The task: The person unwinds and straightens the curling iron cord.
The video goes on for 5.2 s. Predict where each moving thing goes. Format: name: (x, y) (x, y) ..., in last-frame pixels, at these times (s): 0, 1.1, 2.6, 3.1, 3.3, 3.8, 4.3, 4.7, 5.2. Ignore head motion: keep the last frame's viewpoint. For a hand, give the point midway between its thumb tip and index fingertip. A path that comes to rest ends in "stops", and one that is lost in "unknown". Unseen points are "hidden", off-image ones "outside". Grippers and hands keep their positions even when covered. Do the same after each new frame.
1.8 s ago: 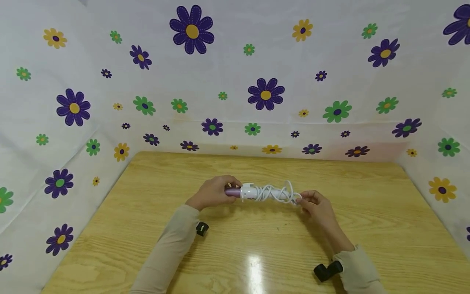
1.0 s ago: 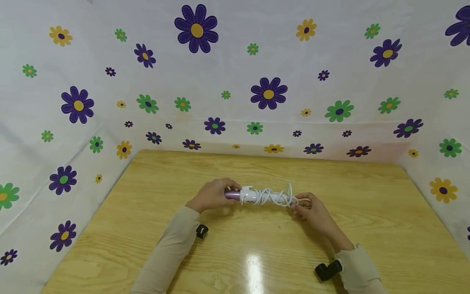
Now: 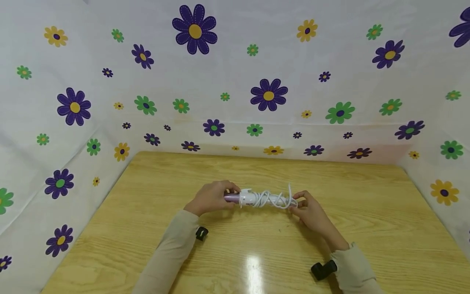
right hand: (291, 200) (293, 195) (293, 196) (293, 188) stops

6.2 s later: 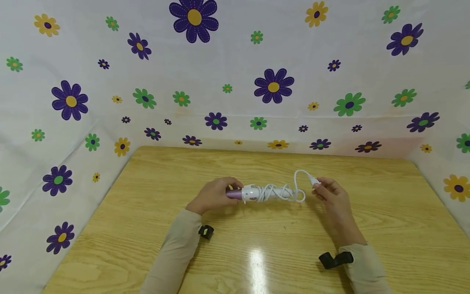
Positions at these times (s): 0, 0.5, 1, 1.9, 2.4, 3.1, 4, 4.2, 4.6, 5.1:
right hand: (314, 180) (324, 189) (328, 195) (319, 186) (300, 184) (298, 168) (319, 199) (321, 199) (319, 194) (310, 178)

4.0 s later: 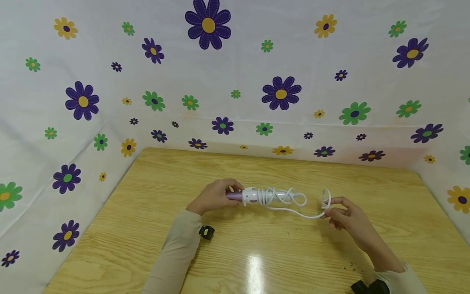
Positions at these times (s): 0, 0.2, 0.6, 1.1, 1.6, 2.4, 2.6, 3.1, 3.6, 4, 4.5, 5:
right hand: (323, 205) (326, 205) (323, 200) (314, 184) (310, 169) (320, 172) (324, 181) (341, 204) (340, 206) (341, 206) (333, 202) (304, 204)

